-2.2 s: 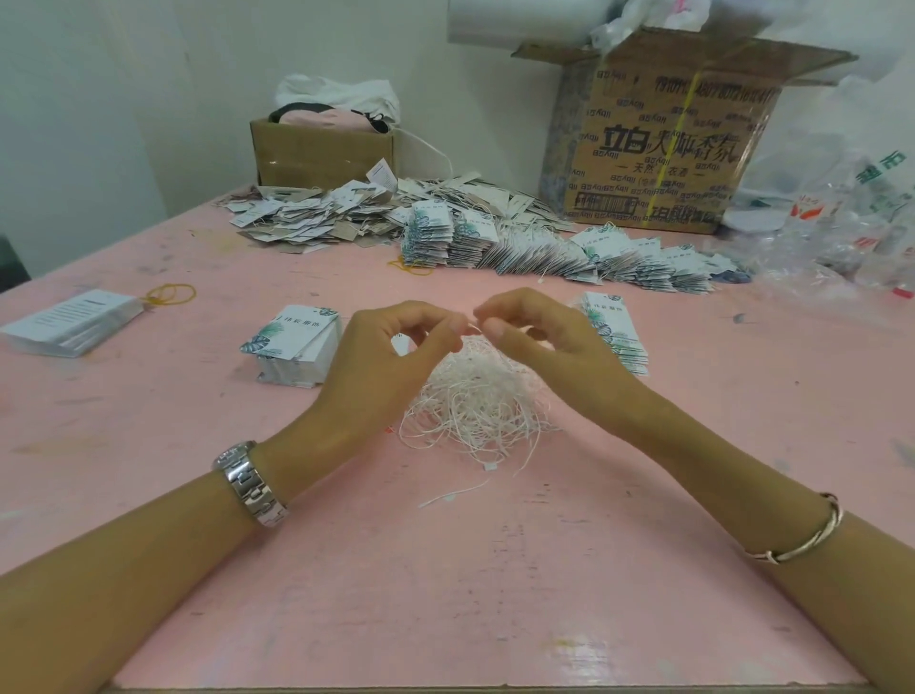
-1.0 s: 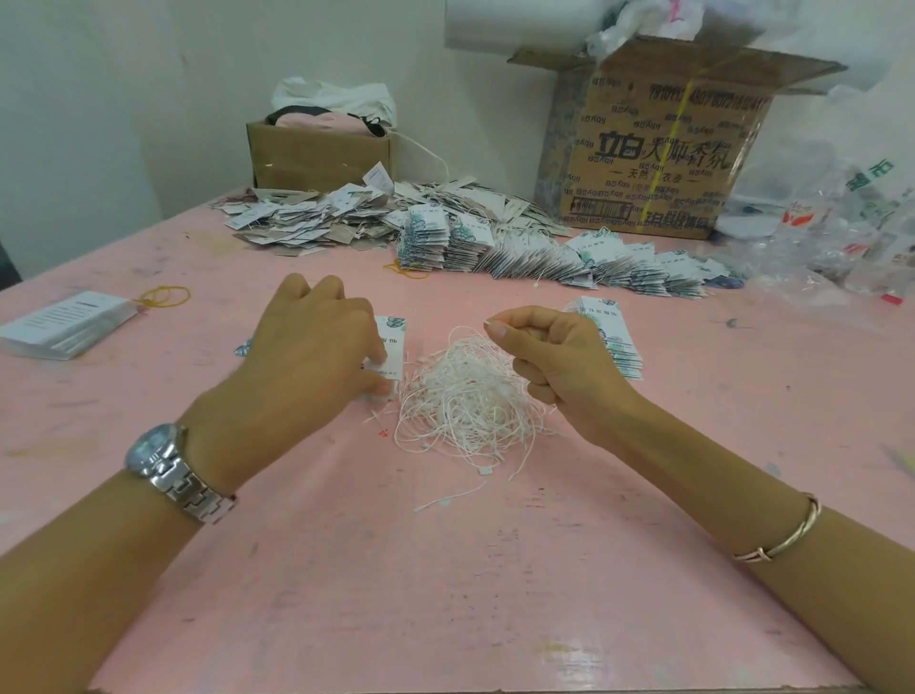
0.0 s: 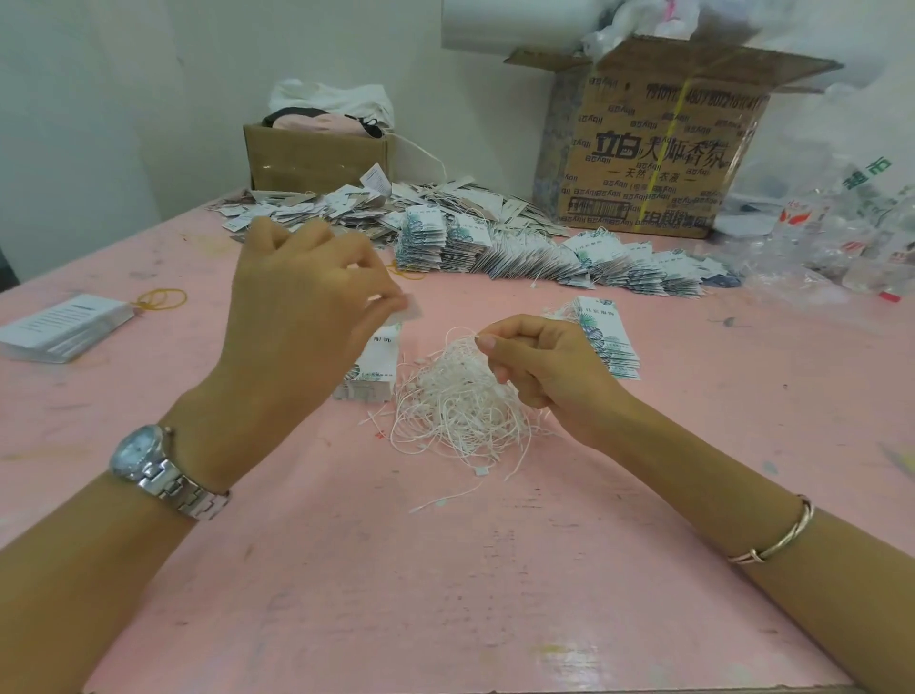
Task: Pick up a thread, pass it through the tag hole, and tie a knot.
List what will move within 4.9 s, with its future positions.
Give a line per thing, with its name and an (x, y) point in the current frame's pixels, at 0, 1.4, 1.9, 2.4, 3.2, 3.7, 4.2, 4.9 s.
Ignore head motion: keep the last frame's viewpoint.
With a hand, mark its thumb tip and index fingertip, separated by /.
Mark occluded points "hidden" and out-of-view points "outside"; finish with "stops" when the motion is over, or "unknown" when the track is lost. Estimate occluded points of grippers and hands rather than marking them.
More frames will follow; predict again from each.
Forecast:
white thread: (475, 338) hidden hidden hidden hidden (527, 284) hidden hidden
white leaf-print card tag: (403, 309) (463, 342) (462, 344) (460, 348) (447, 379) (451, 377) (454, 354) (480, 350)
translucent leaf-print tag: (241, 349) (241, 349) (282, 337) (350, 270) (446, 323) (451, 325) (453, 327) (479, 346)
left hand: (408, 283)/(393, 285) (285, 307)/(217, 338) (275, 315)/(221, 336) (342, 255)/(340, 263) (436, 310)/(424, 319) (441, 311)/(427, 319) (441, 309)/(430, 312) (469, 332)/(460, 328)
right hand: (481, 343)/(482, 348) (487, 340)/(488, 341) (484, 343)/(486, 345) (484, 345)/(485, 346) (482, 338)/(482, 334) (486, 332)/(486, 326) (484, 328)/(486, 324) (513, 303)/(518, 299)

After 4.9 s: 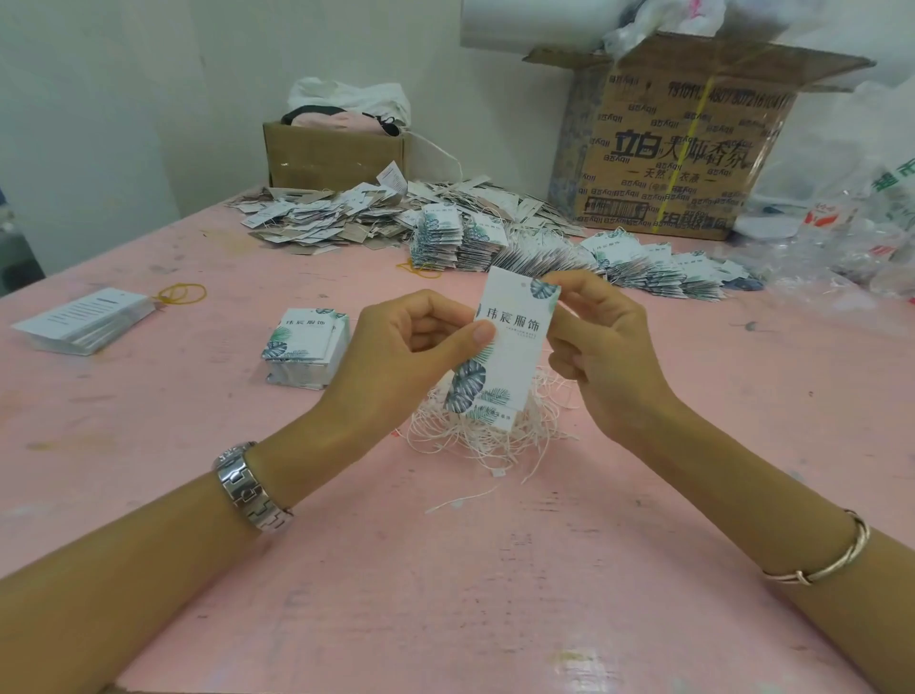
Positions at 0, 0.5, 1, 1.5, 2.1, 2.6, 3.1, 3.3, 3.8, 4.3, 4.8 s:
white thread: hidden hidden (490, 309) (491, 322) (488, 335) (515, 319) (520, 326) (517, 329) (507, 341) (501, 352) (499, 355)
white leaf-print card tag: (502, 351) (490, 366) (484, 382) (487, 405) (466, 407) (464, 397) (471, 410) (470, 414) (466, 424) (458, 438) (458, 438)
translucent leaf-print tag: (502, 346) (490, 363) (482, 379) (486, 402) (466, 407) (464, 397) (459, 410) (468, 413) (466, 424) (459, 437) (458, 438)
left hand: (489, 332)/(480, 327) (493, 339)/(475, 332) (492, 323)/(473, 287) (489, 333)/(489, 327) (468, 330)/(467, 332) (449, 317)/(454, 321) (463, 301)/(463, 306) (477, 312)/(479, 301) (496, 327)/(494, 333) (491, 339)/(490, 343) (494, 340)/(490, 345)
right hand: (533, 303)/(539, 299) (520, 316)/(521, 304) (507, 330)/(500, 326) (501, 337)/(494, 335) (510, 337)/(502, 333) (549, 313)/(540, 310) (559, 295)/(549, 303) (551, 298)/(533, 287) (520, 318)/(509, 319) (509, 323)/(499, 332) (505, 327)/(502, 334)

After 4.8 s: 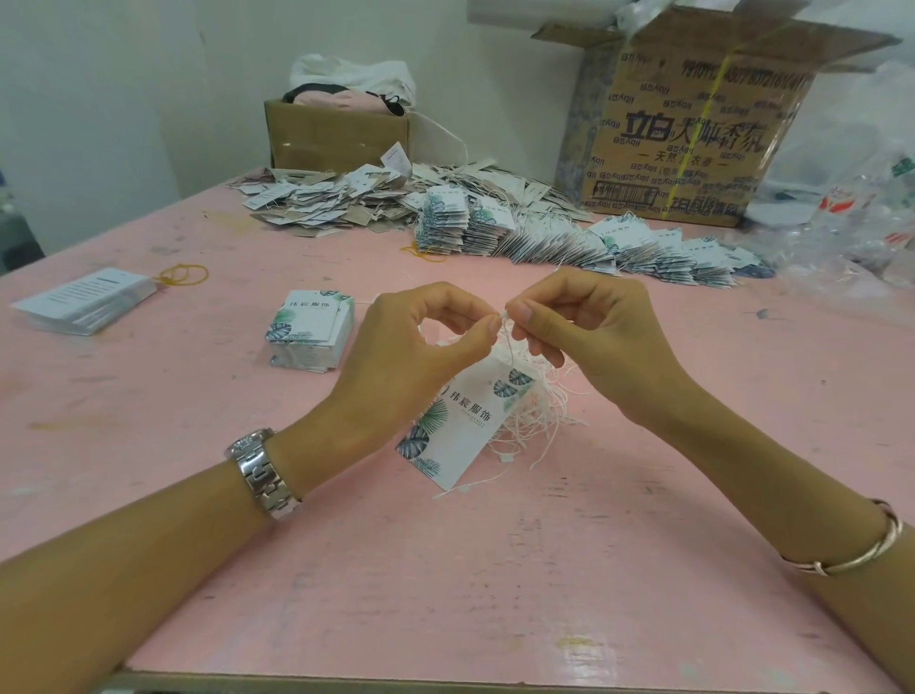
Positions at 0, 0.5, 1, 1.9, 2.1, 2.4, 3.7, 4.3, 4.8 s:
white thread: (509, 338) (508, 340) (505, 344) (499, 346) (502, 340) (523, 321) hidden hidden hidden
white leaf-print card tag: (466, 422) (465, 422) (455, 431) (457, 432) (456, 432) (458, 426) (483, 311) (492, 309) (638, 276)
translucent leaf-print tag: (466, 422) (465, 422) (452, 430) (455, 430) (454, 431) (455, 419) (483, 311) (492, 309) (638, 276)
left hand: (504, 322)/(501, 327) (503, 321)/(502, 327) (502, 318)/(495, 323) (491, 321)/(487, 327) (497, 314)/(488, 316) (488, 312)/(490, 326) (429, 268)/(440, 272) (431, 275)/(440, 279) (444, 280)/(450, 284)
right hand: (516, 309)/(512, 317) (512, 311)/(511, 318) (513, 316)/(511, 327) (500, 319)/(497, 329) (507, 313)/(501, 323) (543, 279)/(539, 296) (519, 313)/(507, 318) (522, 319)/(518, 308) (656, 283)/(661, 265)

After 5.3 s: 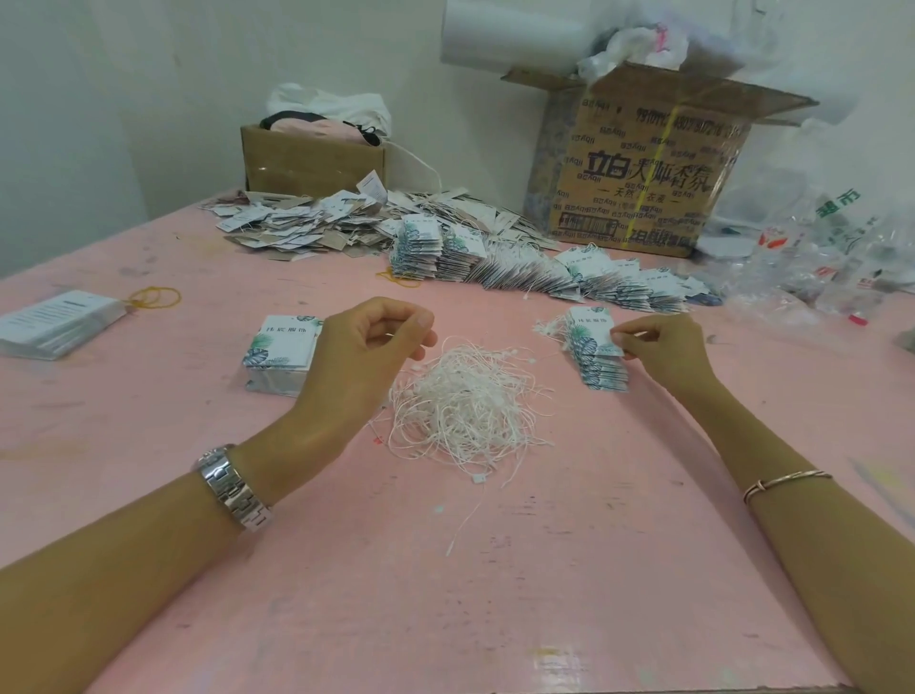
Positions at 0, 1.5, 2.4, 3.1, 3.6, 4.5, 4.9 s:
white thread: hidden (469, 359) (501, 333) (551, 301) (585, 261) (479, 337) (473, 345)
white leaf-print card tag: (356, 341) (356, 341) (356, 341) (356, 341) (356, 341) (356, 341) (375, 357)
left hand: (425, 315)/(428, 318) (459, 360)/(469, 343) (476, 376)/(476, 376) (474, 405)/(470, 402) (476, 395)/(472, 372) (426, 353)/(420, 322) (388, 398)/(389, 351)
right hand: (616, 338)/(615, 331) (471, 352)/(470, 358) (515, 300)/(510, 315) (596, 245)/(586, 281) (614, 225)/(608, 267) (486, 340)/(486, 343) (482, 348)/(479, 352)

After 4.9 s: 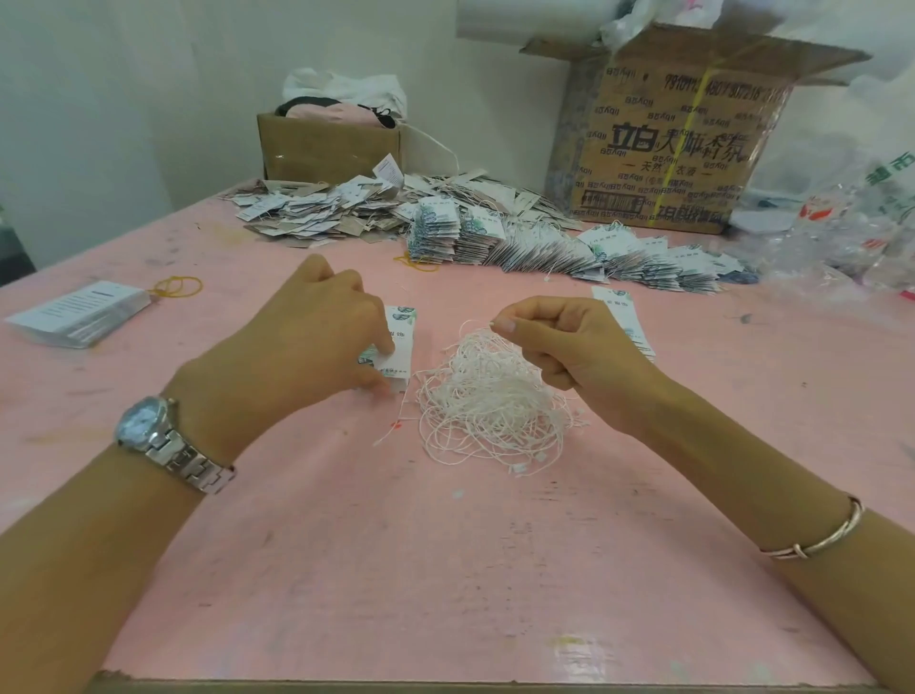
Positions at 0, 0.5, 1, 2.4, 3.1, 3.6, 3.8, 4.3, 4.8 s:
white leaf-print card tag: (392, 341) (395, 309) (487, 338) (486, 342) (468, 376) (474, 375) (475, 363) (499, 352) (508, 360)
translucent leaf-print tag: (300, 327) (300, 327) (300, 327) (350, 271) (470, 322) (474, 331) (473, 332) (499, 349) (508, 357)
left hand: (405, 382)/(406, 335) (416, 290)/(398, 293) (495, 354)/(470, 358) (334, 235)/(338, 265) (455, 292)/(448, 305) (462, 299)/(446, 324) (463, 300)/(446, 324) (488, 317)/(474, 334) (498, 323)/(483, 342)
right hand: (500, 329)/(497, 334) (503, 316)/(505, 329) (506, 320)/(505, 331) (506, 326)/(511, 328) (498, 322)/(501, 326) (498, 327)/(499, 330) (502, 318)/(502, 323) (526, 297)/(524, 296) (517, 309)/(522, 296)

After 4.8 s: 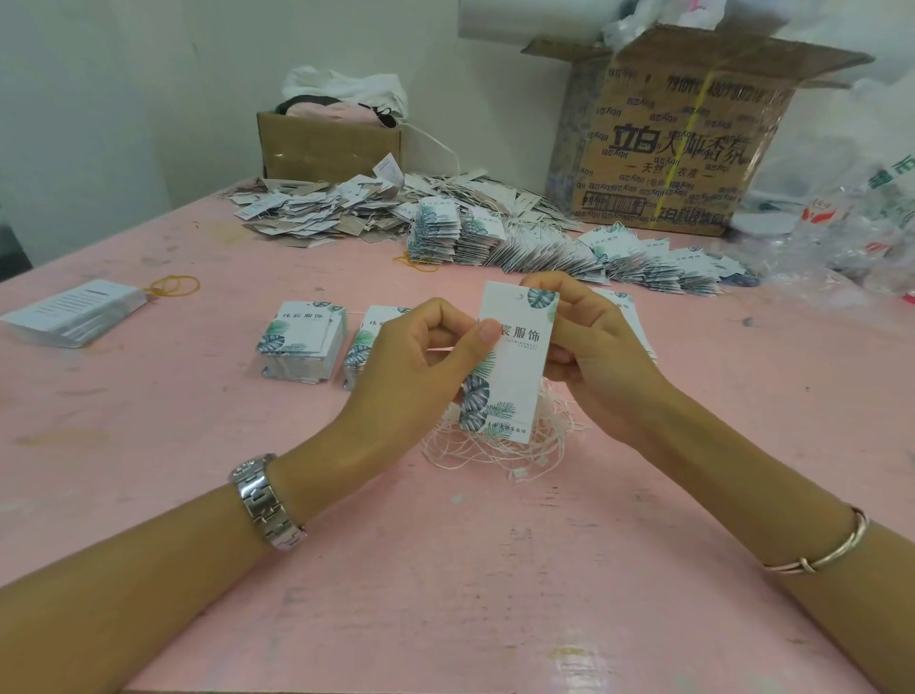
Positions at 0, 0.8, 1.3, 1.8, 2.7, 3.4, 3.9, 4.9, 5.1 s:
white thread: hidden (502, 311) (507, 337) (539, 315) (520, 318) (509, 318) (505, 324) (494, 338) (492, 339)
white leaf-print card tag: (509, 363) (487, 389) (475, 399) (477, 401) (479, 405) (481, 407) (481, 408) stops
translucent leaf-print tag: (509, 361) (486, 387) (469, 399) (472, 401) (477, 405) (480, 407) stops
left hand: (499, 325)/(483, 344) (495, 317)/(495, 308) (488, 337)/(475, 335) (485, 329)/(472, 330) (490, 309)/(492, 301) (502, 325)/(502, 327) (507, 325)/(504, 329) (495, 338)/(489, 351) (493, 337)/(487, 351)
right hand: (518, 311)/(524, 298) (498, 338)/(498, 329) (523, 344)/(514, 351) (582, 296)/(566, 297) (540, 305)/(529, 304) (523, 307)/(512, 316) (515, 319)/(508, 321) (495, 338)/(496, 345) (496, 339)/(497, 348)

